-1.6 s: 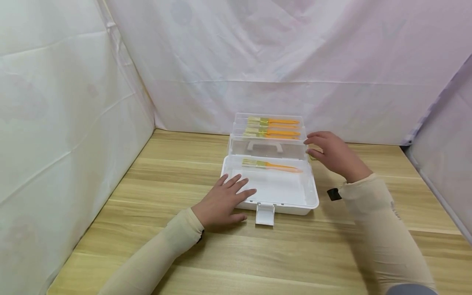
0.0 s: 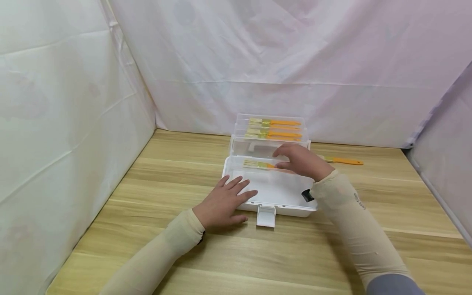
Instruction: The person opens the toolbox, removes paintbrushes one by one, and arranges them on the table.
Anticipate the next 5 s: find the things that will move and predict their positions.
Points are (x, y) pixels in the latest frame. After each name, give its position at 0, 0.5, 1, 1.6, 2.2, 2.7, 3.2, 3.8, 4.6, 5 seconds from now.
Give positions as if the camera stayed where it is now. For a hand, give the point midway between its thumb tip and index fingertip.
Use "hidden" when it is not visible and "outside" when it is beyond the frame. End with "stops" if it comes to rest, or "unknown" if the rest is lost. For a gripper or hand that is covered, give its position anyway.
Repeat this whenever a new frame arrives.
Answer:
orange-handled paintbrush: (271, 166) (272, 164) (274, 164) (277, 159) (281, 156) (286, 155) (296, 154) (321, 157) (340, 163) (342, 166)
right hand: (275, 164) (275, 165) (275, 167) (277, 163) (283, 159) (289, 158) (300, 157) (325, 160) (345, 164) (348, 169)

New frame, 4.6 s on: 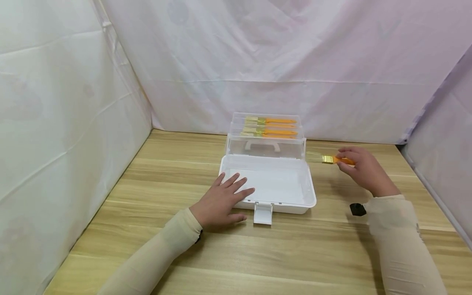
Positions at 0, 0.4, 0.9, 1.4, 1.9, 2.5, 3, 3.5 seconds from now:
right hand: (340, 161) (343, 166) (341, 167) (340, 167) (340, 167) (327, 145) (305, 134) (285, 130)

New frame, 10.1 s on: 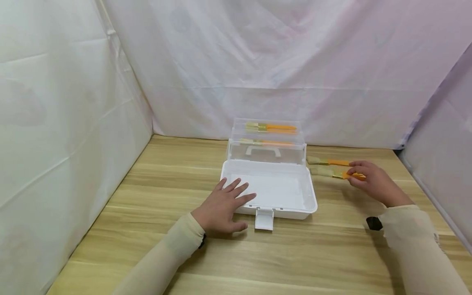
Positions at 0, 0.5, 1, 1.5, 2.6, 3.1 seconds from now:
orange-handled paintbrush: (344, 175) (341, 180) (339, 181) (338, 182) (329, 181) (329, 181)
right hand: (352, 180) (347, 184) (345, 184) (344, 182) (311, 147) (290, 139)

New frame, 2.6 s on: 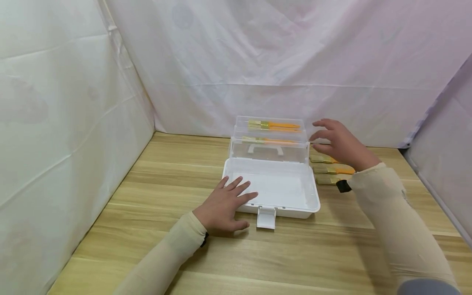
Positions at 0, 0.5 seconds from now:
right hand: (315, 146) (293, 137)

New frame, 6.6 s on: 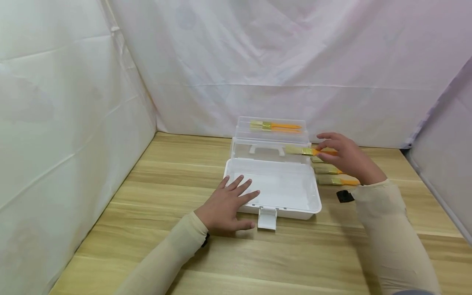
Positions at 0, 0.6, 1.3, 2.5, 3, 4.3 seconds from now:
orange-handled paintbrush: (315, 152) (337, 165) (352, 183) (348, 191) stops
right hand: (319, 156) (342, 170) (357, 188) (353, 195) (353, 196) (325, 149)

